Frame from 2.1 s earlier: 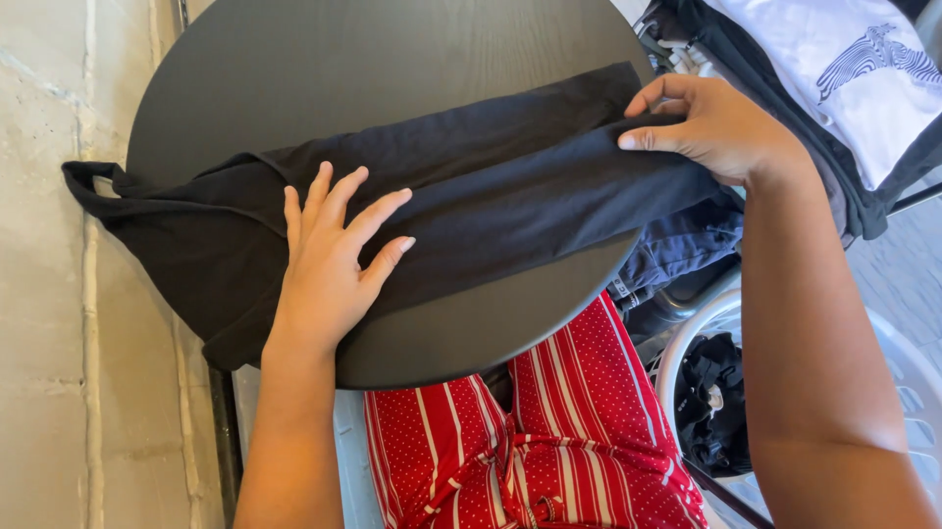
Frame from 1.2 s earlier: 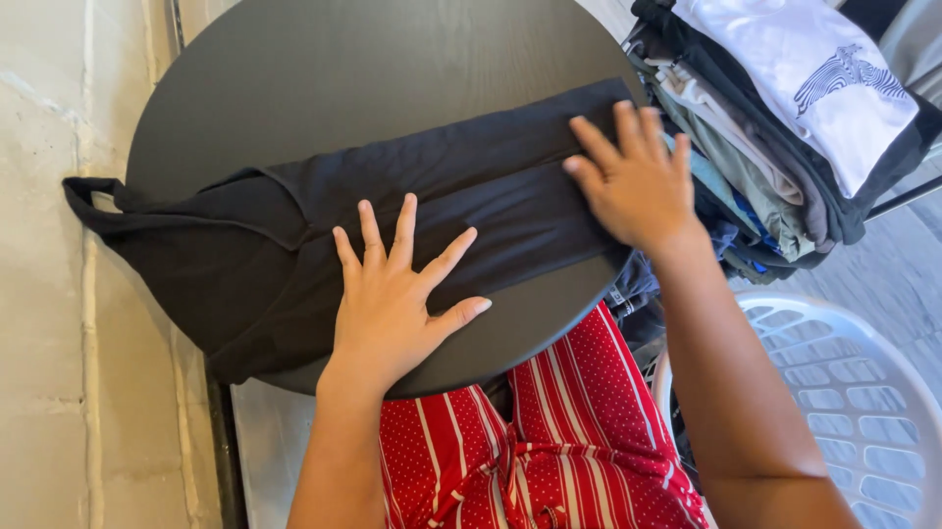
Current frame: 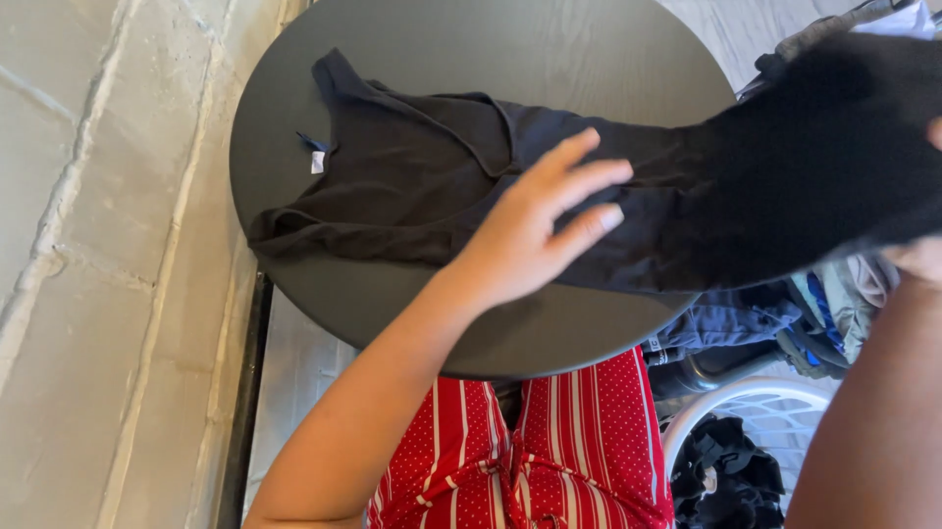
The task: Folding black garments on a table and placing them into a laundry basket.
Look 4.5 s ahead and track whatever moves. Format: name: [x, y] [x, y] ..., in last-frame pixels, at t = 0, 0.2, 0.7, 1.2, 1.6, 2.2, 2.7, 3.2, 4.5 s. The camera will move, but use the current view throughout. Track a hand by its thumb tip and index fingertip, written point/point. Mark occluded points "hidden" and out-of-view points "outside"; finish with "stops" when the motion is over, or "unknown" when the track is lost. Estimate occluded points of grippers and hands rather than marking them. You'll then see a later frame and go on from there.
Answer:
black tank top: [567, 198] [517, 199] [460, 188] [465, 184] [464, 187] [444, 177] [434, 184] [438, 194] [445, 183]
left hand: [606, 212]/[623, 167] [429, 114]/[474, 82] [356, 165]/[348, 133] [338, 167]/[358, 145] [386, 121]/[380, 136] [341, 108]/[353, 104] [342, 126]/[337, 124] [439, 150]/[426, 113] [413, 142]/[398, 112]
right hand: [849, 126]/[820, 108] [616, 76]/[601, 35] [553, 142]/[543, 105] [610, 137]/[610, 100] [616, 129]/[606, 99] [576, 93]/[601, 134] [488, 191]/[473, 150] [471, 221]/[459, 153] [571, 180]/[568, 138]

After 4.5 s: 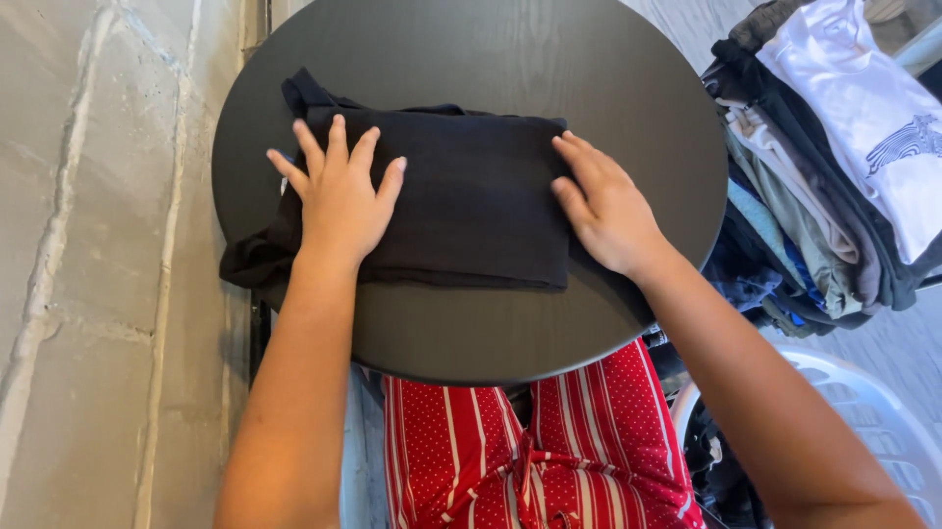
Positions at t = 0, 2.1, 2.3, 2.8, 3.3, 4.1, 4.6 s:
black tank top: [434, 198] [554, 188] [576, 201] [564, 199] [553, 197] [548, 184] [559, 178]
left hand: [397, 161]/[377, 133] [201, 318]/[223, 283] [247, 275]/[257, 248] [408, 109]/[378, 112] [382, 121]/[382, 95] [385, 109]/[373, 83] [451, 244]/[460, 225]
right hand: [560, 182]/[551, 141] [672, 88]/[641, 102] [684, 140]/[654, 146] [672, 141]/[646, 160] [664, 145]/[650, 148] [668, 145]/[656, 156] [679, 145]/[653, 153]

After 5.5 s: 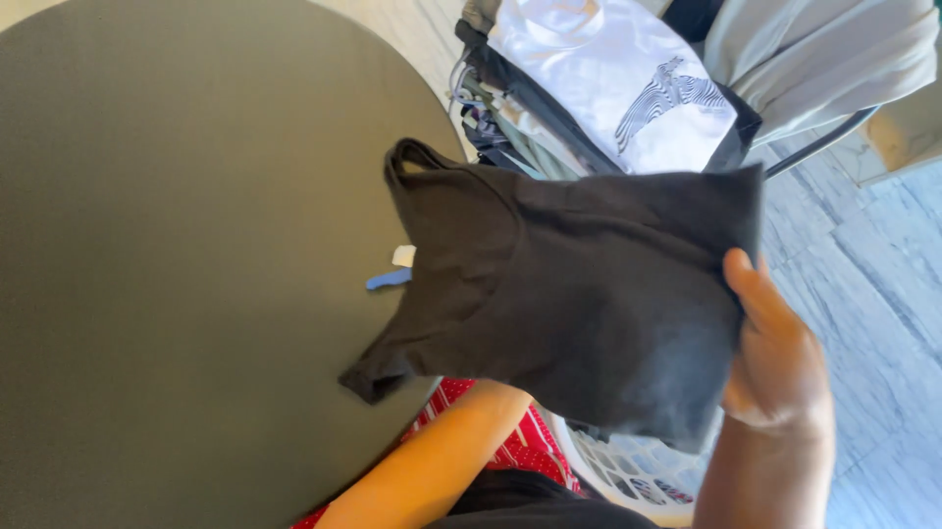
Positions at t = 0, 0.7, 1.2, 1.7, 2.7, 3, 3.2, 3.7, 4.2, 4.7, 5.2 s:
black tank top: [567, 287] [583, 136] [573, 120] [579, 115] [587, 107] [532, 114] [532, 114] [532, 114] [532, 114] hidden hidden
black T-shirt: [610, 366] [610, 366] [610, 366] [610, 366] [610, 366] [610, 366] [610, 366] [610, 366] [610, 366] [626, 370] [633, 365]
left hand: [601, 330]/[616, 346] [627, 147]/[641, 156] outside outside [660, 96]/[653, 41] [701, 191]/[719, 136] [661, 345]/[692, 330] [560, 418]/[574, 397] [566, 411]/[576, 391] [559, 406]/[569, 392] [569, 405]/[573, 389]
right hand: [738, 253]/[705, 217] [805, 139]/[783, 115] [727, 127]/[710, 122] [742, 123]/[755, 111] [726, 170]/[746, 142] [668, 319]/[668, 307] [611, 396]/[614, 372] [569, 414]/[574, 397] [573, 370]/[569, 332] [592, 422]/[592, 420] [621, 383]/[625, 379]

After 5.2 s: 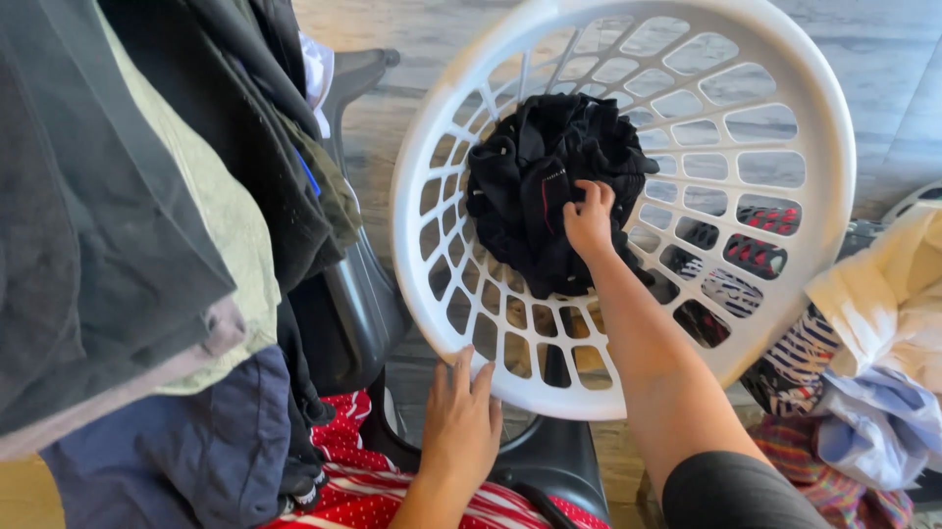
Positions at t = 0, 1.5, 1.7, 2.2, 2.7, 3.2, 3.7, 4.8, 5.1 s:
black T-shirt: [567, 169] [576, 173] [575, 173] [569, 172] [569, 181] [568, 182] [558, 191] [504, 261] [499, 300]
left hand: [497, 402]/[489, 365] [492, 388]/[490, 357] [492, 390]/[490, 358] [489, 387]/[489, 357] [489, 389]/[490, 359] [489, 387]/[491, 358] [488, 385]/[490, 357] [458, 364]/[465, 351] [475, 373]/[462, 353]
right hand: [572, 205]/[576, 188] [533, 208]/[583, 186] [526, 208]/[580, 185] [523, 244]/[535, 251] [531, 226]/[572, 187] [519, 236]/[547, 203] [513, 241]/[530, 217] [558, 341]/[590, 327] [517, 377]/[539, 360]

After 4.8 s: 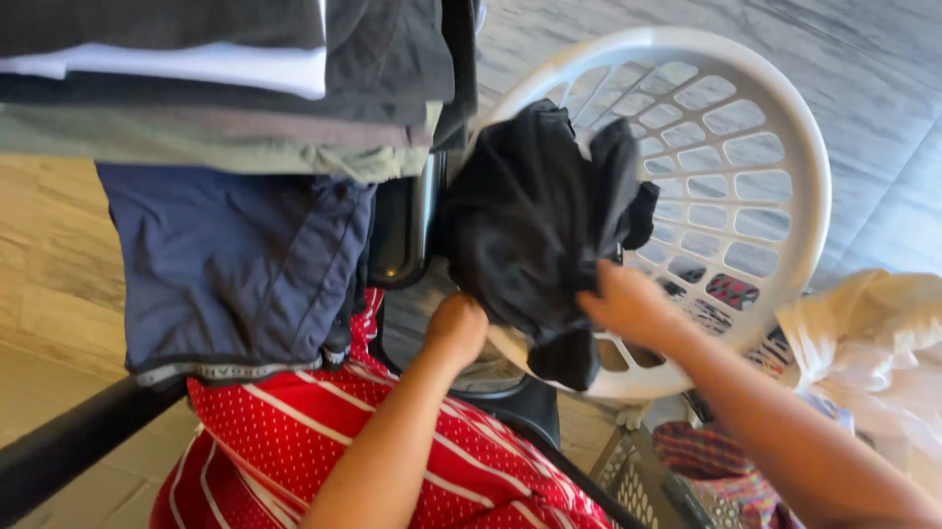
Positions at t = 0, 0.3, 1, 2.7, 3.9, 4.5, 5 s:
black T-shirt: [537, 228] [526, 257] [546, 244] outside outside outside outside
left hand: [471, 308]/[477, 301] [500, 301]/[484, 292] [495, 327]/[497, 323] outside outside outside outside
right hand: [568, 302]/[595, 300] [517, 334]/[538, 327] [470, 282]/[446, 263] outside outside outside outside

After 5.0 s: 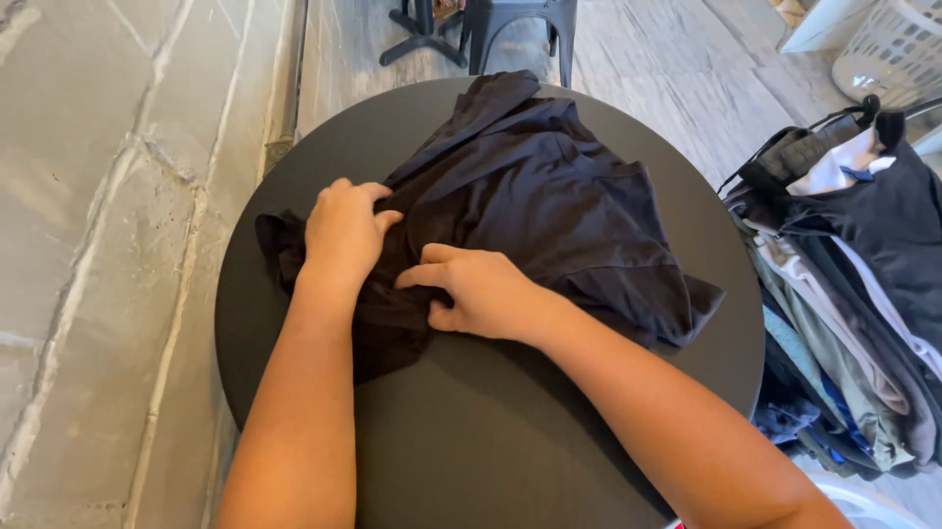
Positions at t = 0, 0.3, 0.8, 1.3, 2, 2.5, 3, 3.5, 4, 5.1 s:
black T-shirt: [508, 220] [501, 238] [541, 259] [469, 298] [477, 301] [436, 294] [409, 135] [530, 262] [539, 281] [515, 282]
left hand: [391, 214]/[380, 199] [364, 275]/[356, 282] [445, 201]/[453, 189] [387, 202]/[345, 187] [478, 237]/[438, 149] [269, 108]/[268, 79] [119, 170]/[132, 162] [422, 200]/[446, 191] [485, 227]/[506, 195] [376, 178]/[399, 158]
right hand: [438, 309]/[409, 284] [579, 232]/[563, 246] [472, 277]/[471, 270] [533, 307]/[518, 309] [531, 186]/[528, 170] [540, 340]/[510, 322] [687, 203]/[661, 89] [584, 204]/[585, 183] [527, 230]/[521, 185] [502, 240]/[507, 215]

